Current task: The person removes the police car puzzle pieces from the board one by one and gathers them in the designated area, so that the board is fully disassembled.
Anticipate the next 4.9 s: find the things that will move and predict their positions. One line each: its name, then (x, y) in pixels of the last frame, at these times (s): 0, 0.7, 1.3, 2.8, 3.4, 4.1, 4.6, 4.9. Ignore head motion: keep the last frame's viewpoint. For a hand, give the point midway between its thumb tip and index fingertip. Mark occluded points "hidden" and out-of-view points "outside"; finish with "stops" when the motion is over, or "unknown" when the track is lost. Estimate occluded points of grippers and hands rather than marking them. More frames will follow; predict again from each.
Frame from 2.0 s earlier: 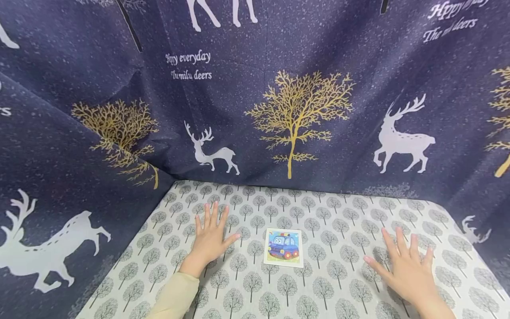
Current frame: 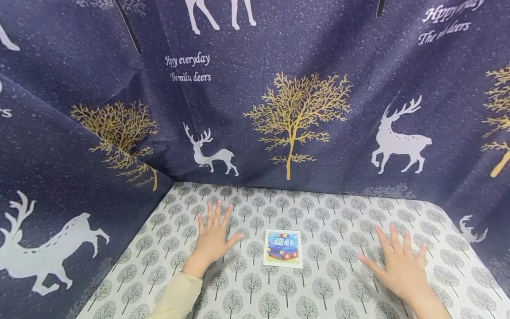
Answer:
left hand: (236, 220) (240, 219) (245, 219) (265, 236) (279, 249) (289, 266) (290, 271) (289, 272)
right hand: (369, 241) (361, 234) (348, 225) (317, 212) (306, 208) (290, 215) (277, 225) (273, 229)

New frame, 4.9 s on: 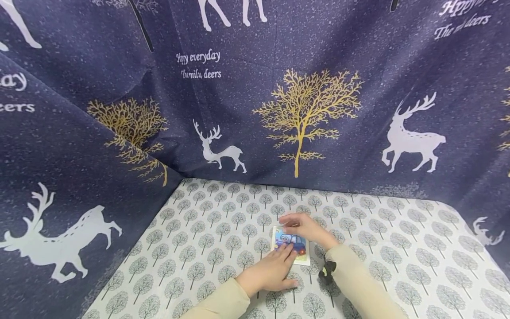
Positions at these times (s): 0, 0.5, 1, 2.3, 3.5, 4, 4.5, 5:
light blue corner puzzle piece: (280, 233) (280, 233) (280, 233) (280, 233) (280, 232) (282, 229) (289, 227) (300, 225)
right hand: (281, 226) (279, 229) (279, 233) (281, 233) (279, 231) (282, 226) (290, 224) (301, 220)

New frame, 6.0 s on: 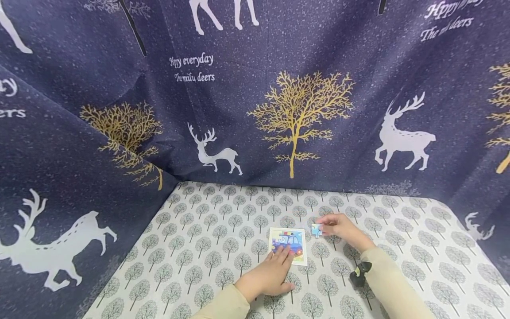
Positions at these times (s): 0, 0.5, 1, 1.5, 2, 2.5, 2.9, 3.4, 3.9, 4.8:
right hand: (317, 227) (317, 229) (318, 230) (318, 231) (318, 230) (316, 227) (309, 222) (295, 223) (283, 228) (281, 236)

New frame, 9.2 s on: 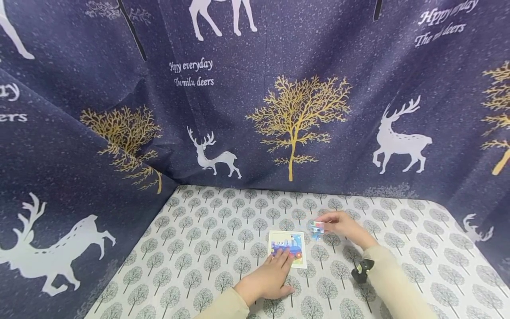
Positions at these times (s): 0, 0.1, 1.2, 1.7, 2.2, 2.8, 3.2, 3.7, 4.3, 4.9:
puzzle piece with police siren: (318, 227) (322, 228) (333, 235) (333, 235) (332, 237) (333, 237) (333, 237) (333, 237) hidden hidden
right hand: (318, 225) (321, 226) (334, 234) (335, 235) (333, 236) (331, 231) (324, 226) (313, 227) (297, 232) (291, 239)

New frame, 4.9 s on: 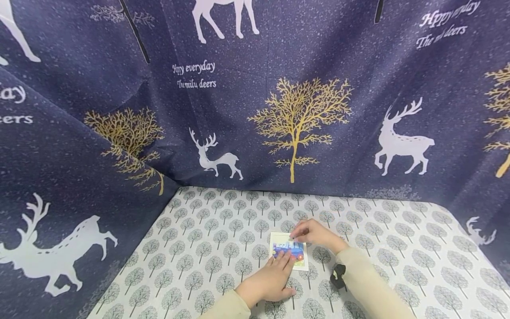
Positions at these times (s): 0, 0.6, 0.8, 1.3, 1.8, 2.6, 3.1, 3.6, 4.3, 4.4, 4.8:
blue and white corner puzzle piece: (299, 241) (298, 241) (298, 241) (298, 239) (298, 238) (298, 237) (301, 232) (307, 229) (325, 229) (329, 229) (341, 232)
right hand: (293, 240) (294, 244) (295, 244) (295, 240) (297, 240) (297, 236) (300, 230) (306, 227) (324, 226) (327, 226) (340, 229)

